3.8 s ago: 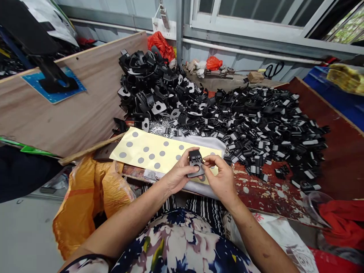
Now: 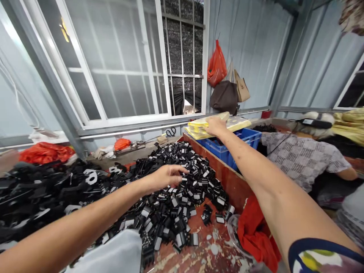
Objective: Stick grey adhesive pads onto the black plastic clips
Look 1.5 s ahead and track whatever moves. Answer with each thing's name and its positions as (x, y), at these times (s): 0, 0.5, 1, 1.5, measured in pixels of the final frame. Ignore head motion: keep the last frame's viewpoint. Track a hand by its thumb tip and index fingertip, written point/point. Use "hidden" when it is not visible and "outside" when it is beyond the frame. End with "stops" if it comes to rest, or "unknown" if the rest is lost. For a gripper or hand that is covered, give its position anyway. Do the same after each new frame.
left hand: (186, 182)/(188, 175) (199, 130)/(202, 130) (201, 130)/(203, 130) (201, 127)/(203, 127)
right hand: (204, 126)/(206, 121) (207, 122)/(210, 126) stops

